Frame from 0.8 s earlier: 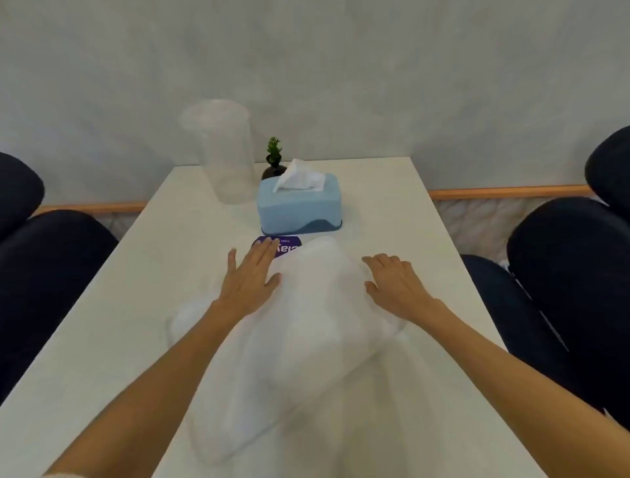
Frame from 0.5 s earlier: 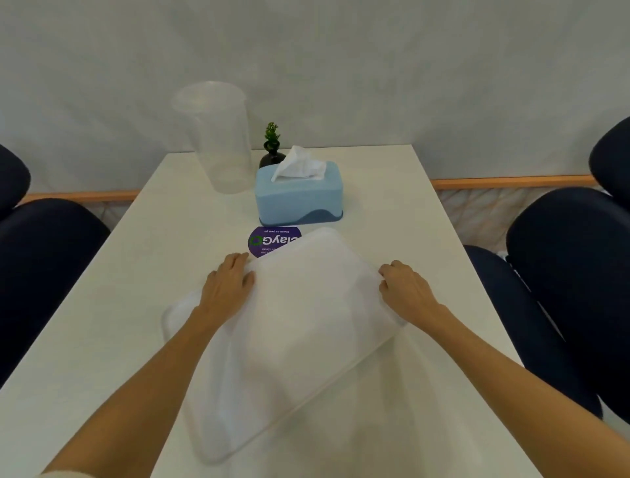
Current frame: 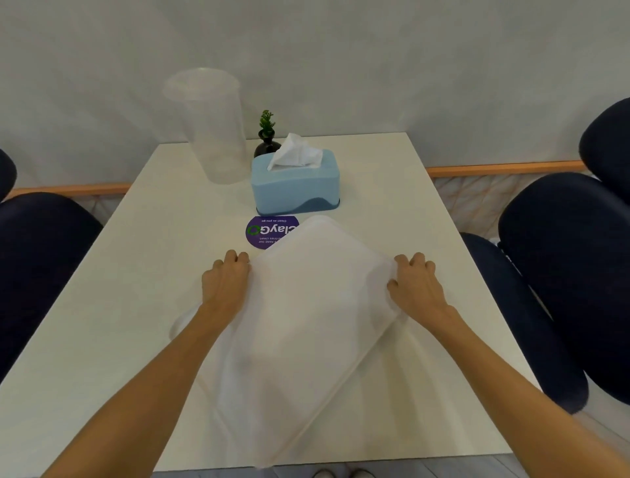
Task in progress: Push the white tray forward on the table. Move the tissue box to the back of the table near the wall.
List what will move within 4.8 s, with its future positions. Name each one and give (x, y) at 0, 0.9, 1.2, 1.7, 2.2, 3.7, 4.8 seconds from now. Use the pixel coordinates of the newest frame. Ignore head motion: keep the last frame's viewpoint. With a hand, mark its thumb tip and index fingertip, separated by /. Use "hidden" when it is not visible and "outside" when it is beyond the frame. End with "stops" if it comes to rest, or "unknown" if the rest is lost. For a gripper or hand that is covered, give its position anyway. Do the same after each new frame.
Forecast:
white plastic tray: (293, 325) (383, 301) (385, 294) (382, 294) (400, 285) stops
light blue tissue box: (296, 180) (296, 180) (296, 180) (296, 180) (296, 180) (366, 160) (373, 139)
left hand: (240, 269)/(237, 268) (315, 286)/(310, 291) (327, 278)/(322, 281) (335, 277)/(325, 277) (270, 229)/(265, 230) (333, 145)/(331, 162) (346, 123)/(346, 144)
right hand: (396, 278)/(401, 264) (468, 277)/(465, 282) (471, 265)/(465, 269) (466, 249)/(463, 240) (384, 206)/(376, 203) (392, 142)/(394, 153) (399, 117)/(398, 134)

